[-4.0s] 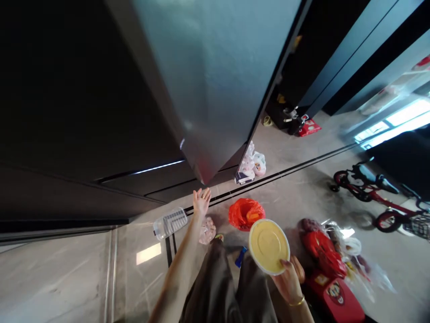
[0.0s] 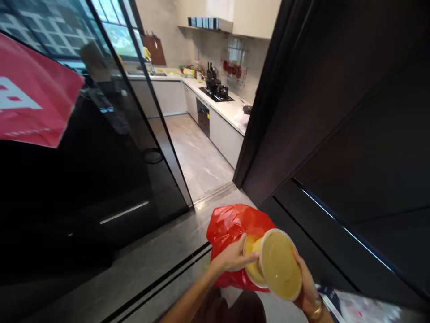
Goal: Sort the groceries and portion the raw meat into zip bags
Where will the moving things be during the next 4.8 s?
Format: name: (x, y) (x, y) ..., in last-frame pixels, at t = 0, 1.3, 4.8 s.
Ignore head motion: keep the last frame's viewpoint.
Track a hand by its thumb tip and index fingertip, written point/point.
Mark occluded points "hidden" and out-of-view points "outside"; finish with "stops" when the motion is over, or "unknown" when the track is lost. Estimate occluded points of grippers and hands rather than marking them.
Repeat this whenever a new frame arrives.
round lidded yellow tub: (281, 265) (223, 99) (243, 104)
round lidded yellow tub: (254, 260) (219, 115) (240, 116)
red plastic bag: (232, 235) hidden (215, 190)
small white bowl with egg: hidden (244, 97) (261, 123)
left hand: (256, 257)/(251, 238) (216, 99)/(221, 104) (259, 120)/(260, 122)
right hand: (289, 249)/(275, 245) (229, 100)/(225, 105) (259, 125)/(260, 129)

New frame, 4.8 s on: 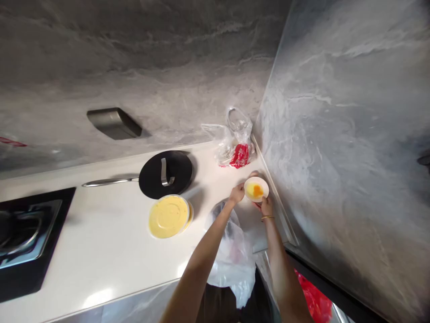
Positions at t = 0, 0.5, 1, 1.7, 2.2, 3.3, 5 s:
red plastic bag: (314, 301) (314, 301) (314, 301) (322, 298) outside outside outside
left hand: (246, 188)/(249, 185) (243, 210)/(243, 196) outside (326, 315)/(326, 313) (371, 316)/(371, 289) outside outside
right hand: (261, 195)/(262, 192) (258, 225)/(258, 219) outside (317, 300)/(318, 300) outside outside outside

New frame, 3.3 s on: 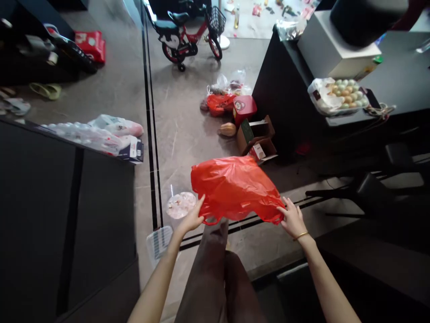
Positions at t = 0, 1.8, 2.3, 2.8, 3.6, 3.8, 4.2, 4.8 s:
red plastic bag: (235, 189) (257, 151) (262, 144) (271, 131) (260, 114) (260, 109) (255, 122) (251, 124)
left hand: (201, 216)/(206, 196) (233, 146)/(233, 151) (236, 128)/(227, 142) unknown
right hand: (283, 218)/(275, 210) (271, 137)/(272, 137) (251, 148)/(254, 156) (268, 124)/(268, 133) (264, 106)/(268, 105) (260, 110)/(263, 104) unknown

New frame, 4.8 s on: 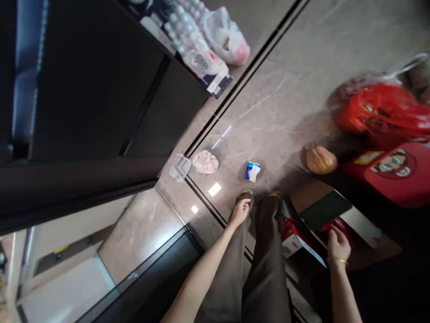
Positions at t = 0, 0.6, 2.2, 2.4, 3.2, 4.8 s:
clear ribbed plastic tray: (180, 167) (180, 167) (141, 188) (99, 222) outside outside
left hand: (247, 205)/(250, 201) (176, 196)/(178, 195) (138, 199)/(142, 200) (77, 244)/(96, 240) outside outside
right hand: (330, 225)/(327, 221) (187, 187)/(191, 188) (128, 182)/(139, 169) (75, 214)/(95, 194) outside unknown

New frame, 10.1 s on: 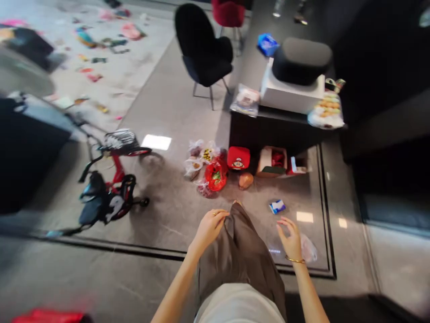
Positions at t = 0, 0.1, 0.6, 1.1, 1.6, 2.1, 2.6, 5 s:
left hand: (223, 218)/(230, 215) (233, 214)/(239, 213) (364, 236)/(367, 241) outside outside outside outside unknown
right hand: (278, 225)/(278, 222) (289, 237)/(288, 234) (385, 316)/(379, 311) outside outside outside unknown

